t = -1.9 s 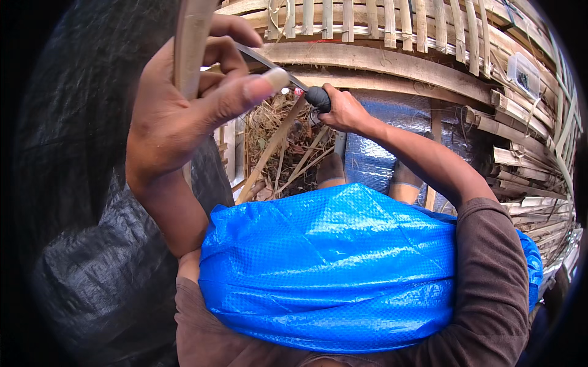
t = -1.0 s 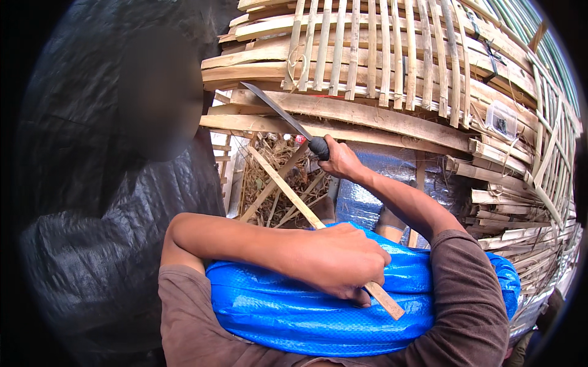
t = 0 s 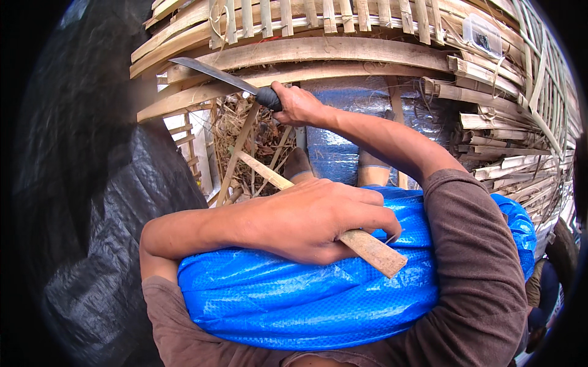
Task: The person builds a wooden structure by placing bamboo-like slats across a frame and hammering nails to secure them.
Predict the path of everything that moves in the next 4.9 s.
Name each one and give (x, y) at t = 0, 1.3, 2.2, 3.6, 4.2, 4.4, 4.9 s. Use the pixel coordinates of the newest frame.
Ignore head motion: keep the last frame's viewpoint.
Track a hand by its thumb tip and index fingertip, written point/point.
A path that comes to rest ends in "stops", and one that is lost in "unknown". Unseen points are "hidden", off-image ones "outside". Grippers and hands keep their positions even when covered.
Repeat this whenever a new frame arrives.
long bamboo strip: (287, 186) (201, 187) (203, 123) (206, 11) (157, 109) (222, 83) (211, 82)
machete with black handle: (237, 83) (239, 100) (502, 33) (547, 93) (544, 107) stops
bamboo slat panel: (326, 14) (326, 14) (326, 14) (326, 14) outside outside outside
left hand: (355, 251)/(396, 229) (239, 47)/(206, 34) (239, 30)/(215, 28) outside outside outside outside
right hand: (278, 115)/(279, 94) (296, 110)/(288, 91) (501, 96)/(509, 85) (525, 106)/(539, 99) outside outside outside

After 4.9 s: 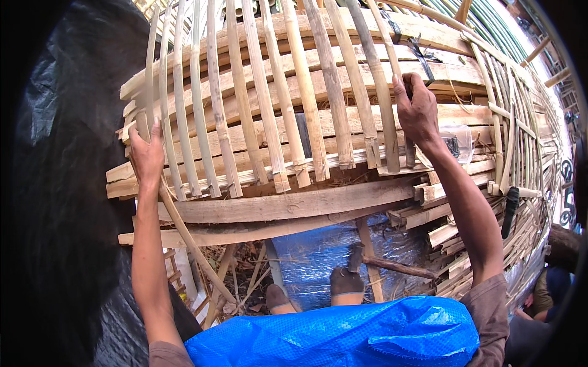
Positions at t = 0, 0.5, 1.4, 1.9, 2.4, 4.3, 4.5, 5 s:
long bamboo strip: (182, 229) (185, 278) (208, 308) (211, 304) (185, 205) (271, 115) (278, 112) (285, 114)
bamboo slat panel: (271, 92) (281, 142) (295, 190) (301, 197) (307, 197) (303, 201) stops
left hand: (157, 121)/(142, 123) (165, 199)/(150, 194) (210, 259)/(198, 249) (213, 254)/(203, 244) (272, 181)/(272, 171) (397, 107)/(394, 95) (392, 107)/(390, 96) (397, 109)/(394, 99)
right hand: (396, 79)/(400, 81) (404, 186)/(409, 183) (400, 246)/(405, 240) (403, 248)/(412, 227) (406, 246)/(414, 224) (404, 255)/(415, 233) (401, 254)/(412, 233) (400, 257)/(412, 236)

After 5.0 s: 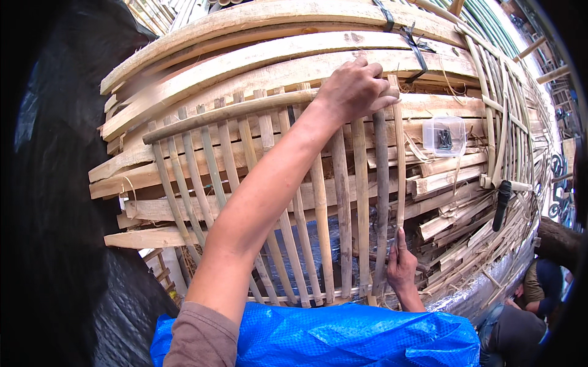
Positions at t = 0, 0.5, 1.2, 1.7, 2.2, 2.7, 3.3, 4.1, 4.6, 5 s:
small metal nail: hidden hidden hidden hidden hidden hidden hidden (424, 86) (395, 81) (395, 81)
left hand: (388, 98)/(385, 88) (388, 99)/(383, 86) (391, 97)/(383, 87) (393, 96)/(392, 88) (391, 95)/(387, 85) (375, 70)/(378, 59) (379, 83)/(382, 77) (392, 91)/(386, 78) (389, 89)/(390, 72) (389, 92)/(391, 75)
right hand: (390, 248)/(402, 226) (390, 247)/(401, 226) (391, 248)/(402, 227) (396, 245)/(405, 224) (395, 245)/(405, 223) (408, 193)/(410, 169) (447, 140)/(447, 130) (426, 90)/(424, 87) (399, 83)/(399, 78) (401, 81)/(399, 79)

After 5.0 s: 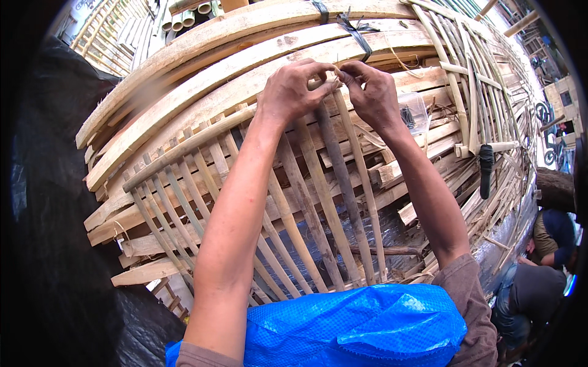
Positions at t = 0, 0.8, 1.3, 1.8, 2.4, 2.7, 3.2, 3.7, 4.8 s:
hammer with wooden handle: (375, 250) (375, 250) (375, 250) (375, 250) (375, 250) (375, 250) (375, 250) (388, 259) (378, 102)
left hand: (333, 87)/(332, 68) (306, 73)/(322, 58) (333, 80)/(333, 65) (332, 80)/(333, 64) (338, 80)/(338, 71) (336, 80)/(336, 71) (334, 76)/(331, 67) (340, 79)/(334, 72) (339, 75)/(333, 71)
right hand: (342, 73)/(341, 71) (337, 73)/(336, 72) (340, 71)/(338, 68) (343, 75)/(340, 71) (427, 103)/(431, 93) (448, 165)/(453, 154) (393, 270)/(402, 250) (414, 265)/(412, 263) (384, 151)/(387, 139)

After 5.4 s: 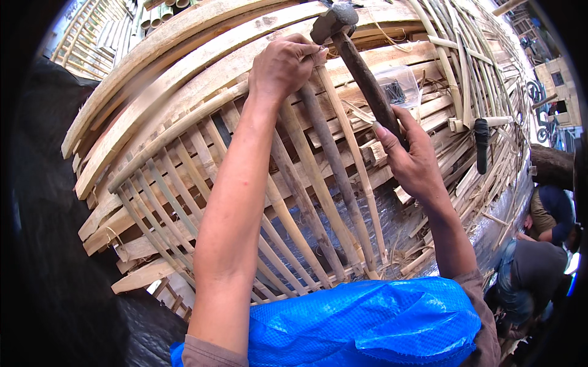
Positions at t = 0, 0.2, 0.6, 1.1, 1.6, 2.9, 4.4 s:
hammer with wooden handle: (364, 76) (377, 66) (382, 60) (363, 80) (364, 71) (359, 76) (394, 60)
right hand: (379, 126)/(380, 113) (384, 122)/(386, 105) (388, 122)/(389, 105) (377, 131)/(382, 112) (383, 124)/(385, 109) (373, 127)/(375, 113) (393, 114)/(395, 94)

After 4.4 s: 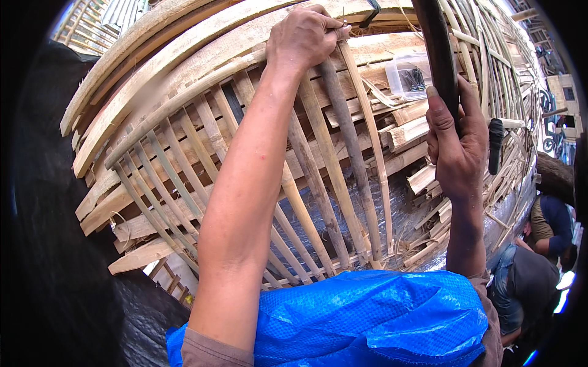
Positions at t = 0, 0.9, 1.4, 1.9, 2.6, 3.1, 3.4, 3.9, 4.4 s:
hammer with wooden handle: (438, 44) (392, 57) (403, 50) (438, 41) (396, 51) (383, 59) (425, 34) (454, 24) (412, 31)
left hand: (345, 32)/(337, 26) (347, 32)/(339, 25) (346, 29)/(337, 22) (345, 29)/(336, 25) (296, 6)/outside (313, 17)/(313, 14) (307, 17)/(306, 10) (303, 15)/(293, 0) (308, 13)/outside
right hand: (423, 101)/(424, 81) (400, 114)/(403, 98) (409, 104)/(408, 89) (435, 94)/(434, 78) (404, 107)/(409, 91) (396, 109)/(399, 94) (438, 84)/(430, 65) (457, 78)/(446, 56) (416, 92)/(413, 81)

